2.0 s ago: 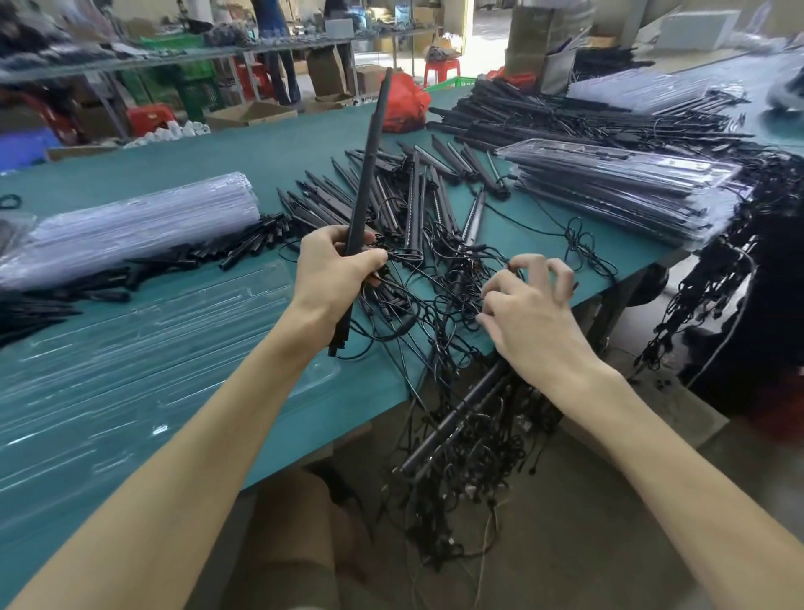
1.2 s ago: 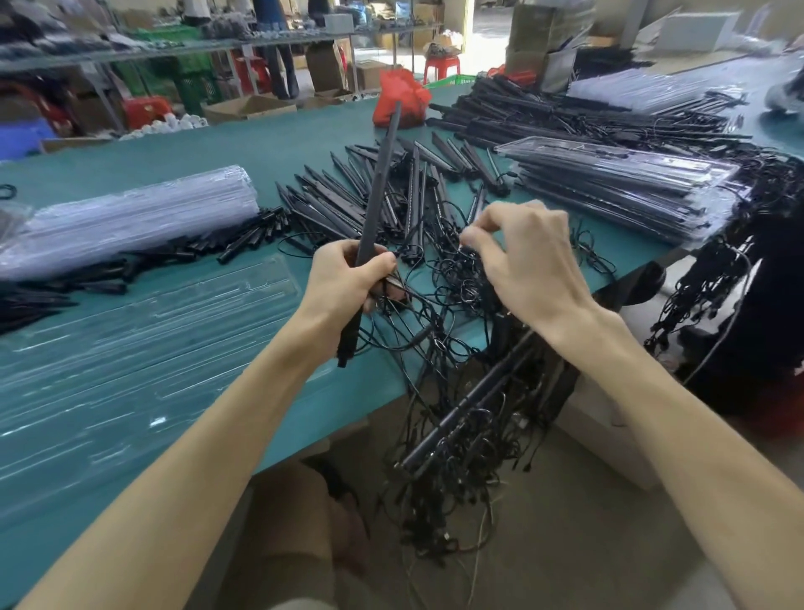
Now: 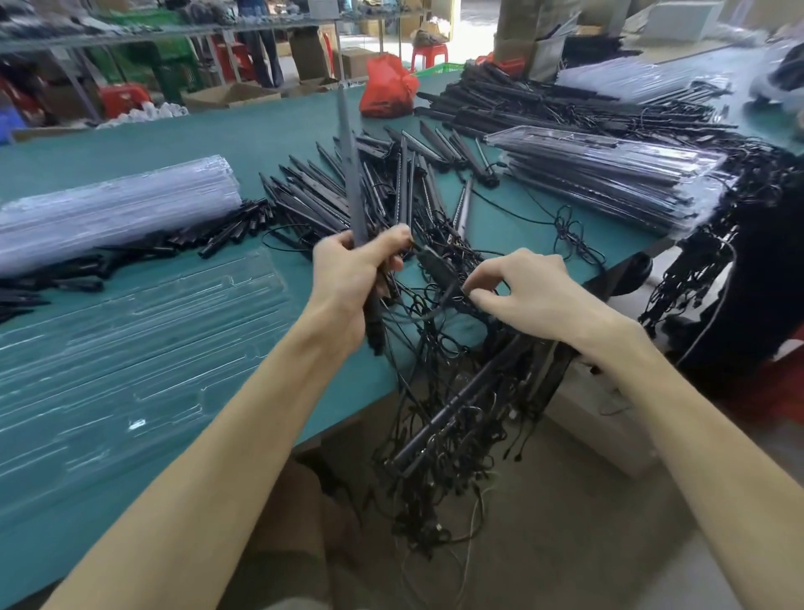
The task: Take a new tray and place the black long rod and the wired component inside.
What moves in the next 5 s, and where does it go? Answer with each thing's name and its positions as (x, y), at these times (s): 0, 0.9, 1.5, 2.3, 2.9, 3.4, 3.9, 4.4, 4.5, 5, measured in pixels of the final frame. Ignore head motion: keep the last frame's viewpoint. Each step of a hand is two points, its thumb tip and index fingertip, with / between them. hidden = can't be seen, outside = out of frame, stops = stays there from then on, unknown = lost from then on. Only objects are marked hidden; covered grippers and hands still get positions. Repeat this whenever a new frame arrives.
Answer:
black wired light bar with cable: (361, 229) (318, 244) (355, 223) (368, 218) (346, 212) (263, 223) (275, 238) (283, 243) (286, 246) (294, 250)
left hand: (412, 234)/(397, 244) (366, 237)/(367, 246) (412, 248)/(407, 250) (427, 226)/(433, 232) (400, 215)/(406, 220) (329, 231)/(325, 236) (333, 247)/(317, 252) (340, 251)/(341, 253) (342, 254)/(343, 257) (346, 259)/(346, 262)
right hand: (474, 285)/(462, 290) (383, 161)/(387, 173) (446, 272)/(444, 274) (480, 310)/(492, 331) (486, 180)/(480, 192) (460, 245)/(457, 253) (462, 239)/(459, 241) (466, 202)/(466, 207) (472, 196)/(470, 203) (440, 229)/(436, 219)

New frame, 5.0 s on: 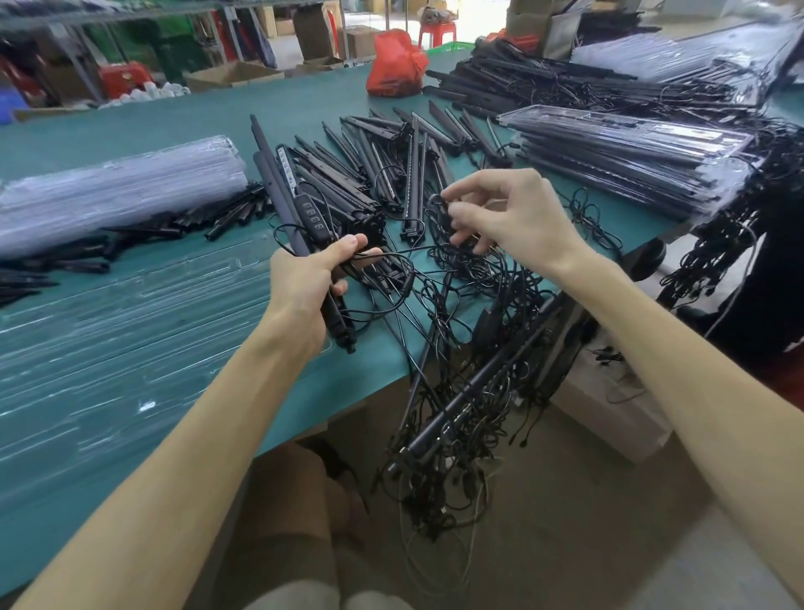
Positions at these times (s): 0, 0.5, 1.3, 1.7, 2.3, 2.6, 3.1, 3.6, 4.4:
black wired light bar with cable: (301, 233) (261, 196) (261, 199) (252, 212) (254, 217) (255, 219) (253, 226) (323, 210) (289, 194)
left hand: (355, 243)/(355, 246) (331, 210)/(329, 218) (328, 212)/(323, 218) (320, 223)/(302, 232) (319, 230)/(296, 238) (318, 230)/(295, 240) (317, 228)/(298, 239) (384, 230)/(368, 225) (349, 230)/(343, 221)
right hand: (453, 212)/(449, 201) (468, 279)/(473, 275) (470, 255)/(466, 257) (496, 260)/(476, 275) (501, 276)/(492, 276) (499, 261)/(493, 273) (494, 270)/(490, 278) (462, 248)/(458, 245) (478, 295)/(453, 279)

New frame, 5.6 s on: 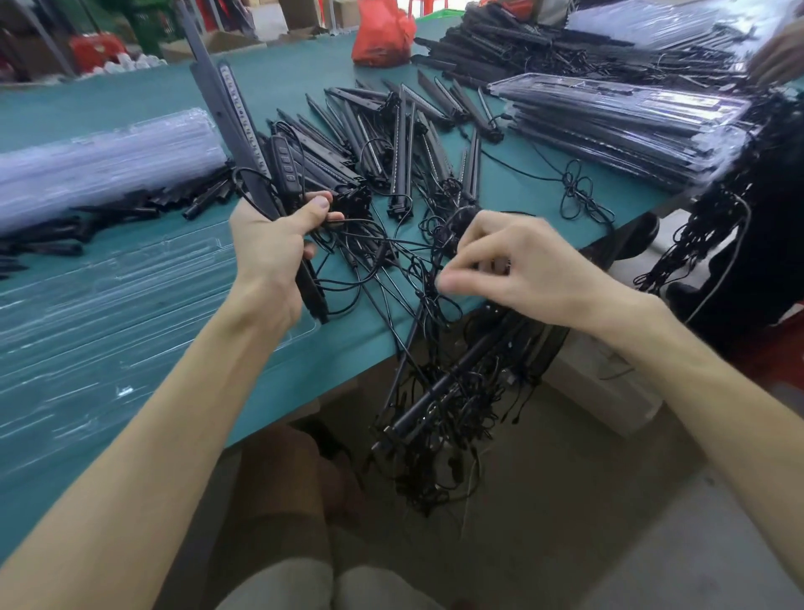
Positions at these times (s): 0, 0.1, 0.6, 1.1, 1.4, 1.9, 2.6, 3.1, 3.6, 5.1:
black wired light bar with cable: (260, 176) (255, 177) (182, 157) (157, 162) (149, 160) (255, 181) (424, 168) (439, 127) (459, 156) outside
left hand: (325, 206)/(316, 195) (321, 206)/(313, 197) (276, 179)/(253, 177) (254, 184)/(226, 182) (245, 182)/(218, 180) (323, 212)/(307, 198) (409, 248)/(390, 223) (432, 215)/(408, 188) (447, 233)/(426, 211) (62, 224)/(34, 223)
right hand: (440, 279)/(440, 279) (465, 234)/(465, 244) (457, 253)/(463, 229) (448, 233)/(465, 247) (443, 216)/(451, 245) (415, 239)/(423, 229) (434, 243)/(462, 210) (454, 262)/(490, 238) (477, 253)/(505, 220) (226, 298)/(221, 300)

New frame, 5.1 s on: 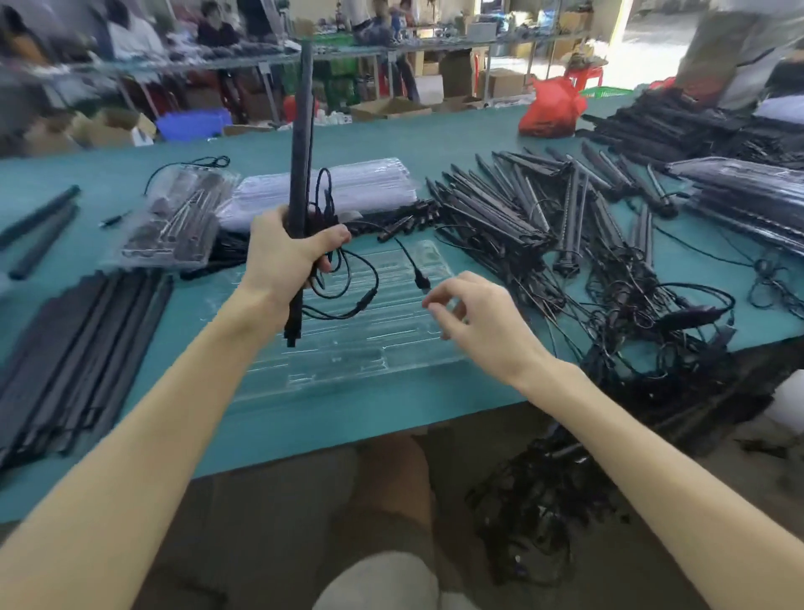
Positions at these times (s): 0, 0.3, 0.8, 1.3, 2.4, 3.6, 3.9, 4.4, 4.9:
black wired light bar with cable: (299, 201) (237, 213) (360, 235) (426, 227) (440, 267) (460, 263) stops
long black rod: (136, 355) (136, 355) (136, 355) (136, 355) (123, 366) (254, 330) (253, 327) (316, 316) (320, 316)
clear plastic tray: (345, 325) (345, 325) (345, 325) (345, 325) (345, 325) (323, 323) (318, 325) stops
left hand: (349, 231)/(329, 228) (292, 257)/(266, 240) (399, 237)/(405, 251) (424, 229)/(453, 246) (145, 335)/(119, 334) (280, 334)/(286, 322) (274, 324)/(285, 318) (339, 308)/(341, 304) (342, 311)/(339, 308)
right hand: (432, 306)/(426, 307) (376, 324)/(371, 326) (375, 285)/(391, 250) (430, 296)/(435, 270) (450, 293)/(506, 259) (413, 314)/(429, 291) (433, 296)/(444, 279) (435, 302)/(440, 283) (439, 303)/(430, 289)

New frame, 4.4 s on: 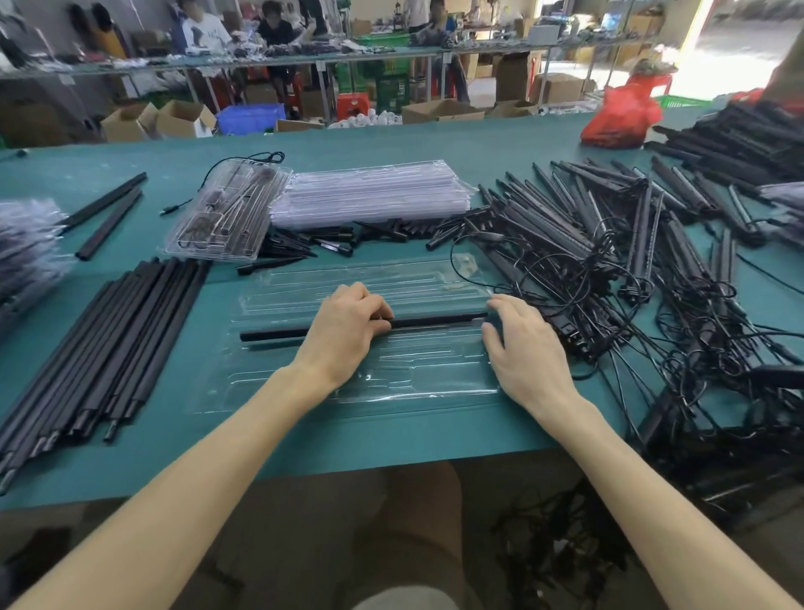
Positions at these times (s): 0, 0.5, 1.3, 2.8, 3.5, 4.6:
short black pointed stake: hidden hidden hidden (438, 315) (423, 348) (407, 352)
left hand: (386, 319)/(389, 314) (390, 322)/(386, 318) (383, 320)/(381, 316) (442, 313)/(443, 304) (459, 340)/(450, 325) (498, 280)/(508, 259)
right hand: (488, 323)/(494, 301) (492, 324)/(483, 307) (491, 325)/(479, 309) (490, 329)/(479, 315) stops

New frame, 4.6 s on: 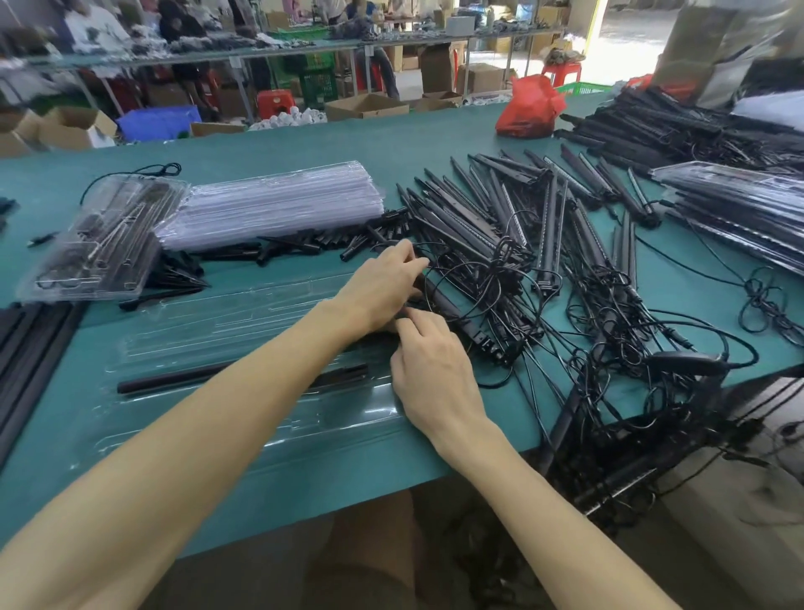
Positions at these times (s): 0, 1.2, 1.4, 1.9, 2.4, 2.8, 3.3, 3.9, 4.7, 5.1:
black wired light bar with cable: (442, 302) (331, 228) (292, 233) (287, 318) (290, 320) (286, 324) (284, 322) (286, 316) (230, 261) (218, 250)
left hand: (415, 289)/(423, 265) (359, 233)/(360, 226) (324, 240)/(330, 236) (316, 325)/(311, 305) (311, 303)/(321, 289) (283, 271)/(287, 264) (313, 343)/(310, 303) (319, 314)/(323, 288) (247, 277)/(277, 240) (229, 281)/(270, 238)
right hand: (406, 346)/(395, 335) (408, 342)/(413, 311) (407, 340)/(421, 297) (395, 336)/(402, 318) (392, 338)/(400, 328) (392, 338)/(400, 307) (394, 339)/(401, 325) (394, 340)/(401, 324) (399, 338)/(418, 291) (394, 342)/(387, 277)

